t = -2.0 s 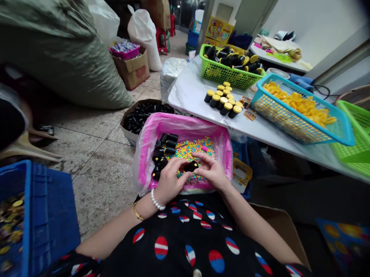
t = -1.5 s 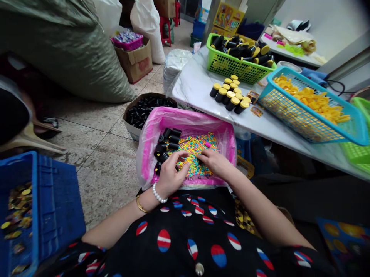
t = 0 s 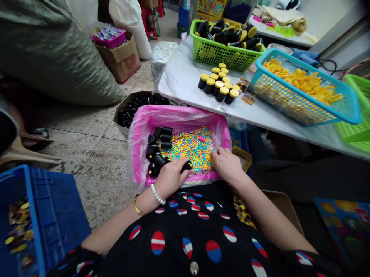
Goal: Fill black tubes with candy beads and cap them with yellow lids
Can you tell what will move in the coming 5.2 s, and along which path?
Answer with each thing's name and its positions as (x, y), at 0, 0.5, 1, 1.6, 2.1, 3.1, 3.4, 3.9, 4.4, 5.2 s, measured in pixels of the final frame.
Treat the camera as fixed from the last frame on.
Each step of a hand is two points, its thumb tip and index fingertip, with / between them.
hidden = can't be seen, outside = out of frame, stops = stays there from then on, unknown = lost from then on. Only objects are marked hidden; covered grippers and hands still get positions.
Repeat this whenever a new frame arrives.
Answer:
black tube: (186, 166) (188, 165) (189, 165) (186, 164) (188, 166) (186, 168) (187, 167) (187, 164) (183, 169) (182, 175)
yellow lid: hidden (214, 161) (204, 163) (198, 162) (210, 158) (191, 166) (190, 165) (191, 165) (188, 167) (187, 172)
left hand: (189, 170)/(190, 160) (191, 170)/(192, 160) (188, 171)/(193, 161) (189, 170)/(189, 159) (190, 171)/(191, 162) (195, 174)/(196, 163) (193, 171)/(195, 160) (193, 169)/(194, 158) (197, 178)/(196, 166) (197, 179)/(194, 167)
right hand: (215, 160)/(214, 160) (212, 163)/(214, 161) (207, 163)/(207, 162) (202, 162)/(203, 156) (214, 158)/(215, 153) (195, 164)/(194, 160) (193, 165)/(189, 163) (193, 162)/(189, 159) (201, 171)/(188, 173) (189, 171)/(188, 175)

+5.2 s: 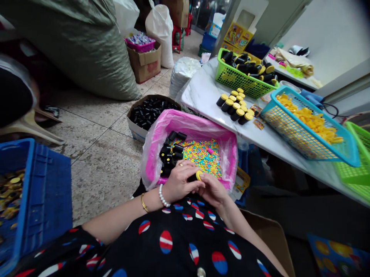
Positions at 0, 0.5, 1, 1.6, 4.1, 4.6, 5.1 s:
black tube: (194, 177) (260, 132) (252, 122) stops
yellow lid: (199, 175) (267, 128) (258, 118) stops
black tube: hidden hidden (181, 147) (191, 152) (199, 164) stops
left hand: (206, 184)/(203, 173) (192, 166)/(195, 157) (192, 162)/(194, 159) (189, 153)/(188, 147) (201, 171)/(201, 163) stops
right hand: (198, 175)/(196, 179) (259, 132)/(258, 131) (251, 132)/(245, 132) (193, 151)/(192, 145) unknown

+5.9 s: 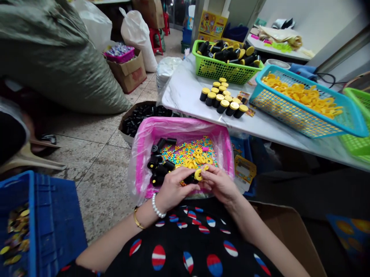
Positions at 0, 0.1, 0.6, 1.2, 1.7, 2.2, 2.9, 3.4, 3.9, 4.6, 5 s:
black tube: (190, 178) (189, 179) (192, 172) (191, 177) (189, 175) (194, 176) (190, 180) (190, 182) (191, 177) (190, 184) (256, 123)
yellow lid: (199, 175) (197, 175) (208, 168) (215, 168) (215, 167) (202, 174) (197, 179) (194, 180) (196, 176) (193, 181) (260, 119)
left hand: (199, 187)/(199, 174) (200, 188)/(199, 174) (194, 180)/(195, 168) (195, 183)/(197, 170) (192, 179)/(195, 169) (192, 180)/(200, 170) (193, 183)/(201, 175) (195, 185)/(199, 174) (200, 186)/(199, 169) (196, 187)/(201, 175) (195, 182)/(199, 174)
right hand: (202, 172)/(202, 172) (199, 175)/(200, 174) (208, 170)/(210, 170) (217, 168)/(218, 164) (216, 168)/(217, 164) (206, 173)/(206, 169) (197, 178)/(203, 176) (195, 182)/(192, 175) (197, 175)/(192, 175) (190, 183)/(189, 188) (259, 119)/(260, 124)

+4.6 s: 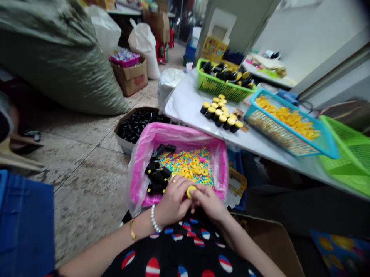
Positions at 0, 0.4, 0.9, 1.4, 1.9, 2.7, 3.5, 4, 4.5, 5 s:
black tube: (187, 194) (250, 139) (247, 132) stops
yellow lid: (191, 191) (254, 135) (252, 129) stops
black tube: (171, 148) (171, 148) (171, 148) (171, 148) (202, 176) (204, 179) (191, 184) (191, 188) stops
yellow lid: hidden hidden hidden hidden hidden hidden (200, 179) (197, 189) (197, 190) (193, 193)
left hand: (194, 197)/(199, 185) (193, 192)/(197, 183) (180, 177)/(183, 171) (203, 212)/(204, 216) (195, 195)/(200, 197) (198, 193)/(199, 179) (195, 192)/(196, 180) (193, 193)/(200, 184) (196, 198)/(199, 181) (196, 204)/(197, 182)
right hand: (188, 192)/(186, 197) (254, 135)/(254, 139) (237, 149)/(233, 148) (176, 151)/(175, 146) (201, 178)/(197, 172) (206, 180)/(205, 177) (196, 182)/(199, 177) (199, 187)/(196, 180) (195, 191)/(193, 184) (193, 193)/(192, 180)

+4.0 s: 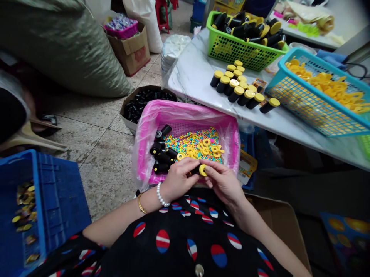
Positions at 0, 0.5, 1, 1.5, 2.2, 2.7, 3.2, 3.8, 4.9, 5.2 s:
black tube: (197, 169) (197, 172) (199, 169) (198, 174) (200, 168) (198, 174) (195, 172) (193, 169) (259, 109) (259, 109)
yellow lid: (203, 170) (202, 171) (199, 174) (202, 177) (202, 174) (206, 173) (203, 171) (202, 167) (266, 104) (266, 104)
left hand: (199, 173)/(206, 165) (202, 179)/(205, 162) (202, 185)/(204, 163) (205, 190)/(208, 169) (204, 175)/(201, 166) (209, 183)/(209, 169) (204, 182)/(207, 168) (202, 173)/(203, 164) (169, 157)/(171, 147) (157, 156)/(163, 143)
right hand: (205, 168)/(202, 161) (201, 172)/(199, 165) (199, 174)/(198, 161) (205, 176)/(211, 173) (203, 175)/(205, 163) (207, 171)/(200, 172) (215, 168)/(201, 171) (198, 172)/(197, 162) (205, 143)/(208, 138) (181, 158)/(179, 153)

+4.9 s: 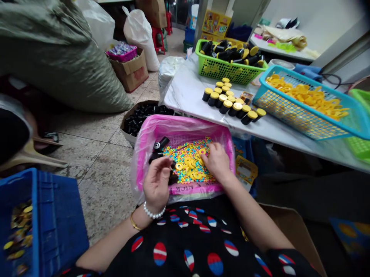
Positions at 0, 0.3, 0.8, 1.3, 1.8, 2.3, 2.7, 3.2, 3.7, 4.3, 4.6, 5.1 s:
black tube: hidden hidden (180, 174) (185, 172) (192, 172) (188, 171) (183, 169) (187, 173) (189, 173) (187, 175) (175, 165) (174, 167)
yellow lid: hidden hidden hidden hidden hidden (199, 167) (194, 164) (194, 171) (196, 172) (192, 173) (178, 162) (173, 161)
left hand: (167, 168)/(169, 159) (156, 169)/(161, 156) (160, 169)/(164, 157) (170, 168)/(171, 158) (194, 179)/(194, 167) (193, 178)/(192, 166) (190, 173)/(189, 162) (195, 179)/(196, 166) (194, 179)/(197, 166) (193, 177)/(195, 164) (177, 163)/(183, 153) (172, 163)/(179, 155)
right hand: (202, 152)/(204, 147) (179, 168)/(178, 163) (178, 182)/(173, 176) (185, 173)/(181, 172) (196, 175)/(194, 166) (198, 172)/(200, 171) (195, 166)/(193, 165) (197, 174)/(193, 162) (198, 173)/(196, 167) (196, 174)/(195, 168) (180, 204)/(171, 205) (180, 201)/(176, 206)

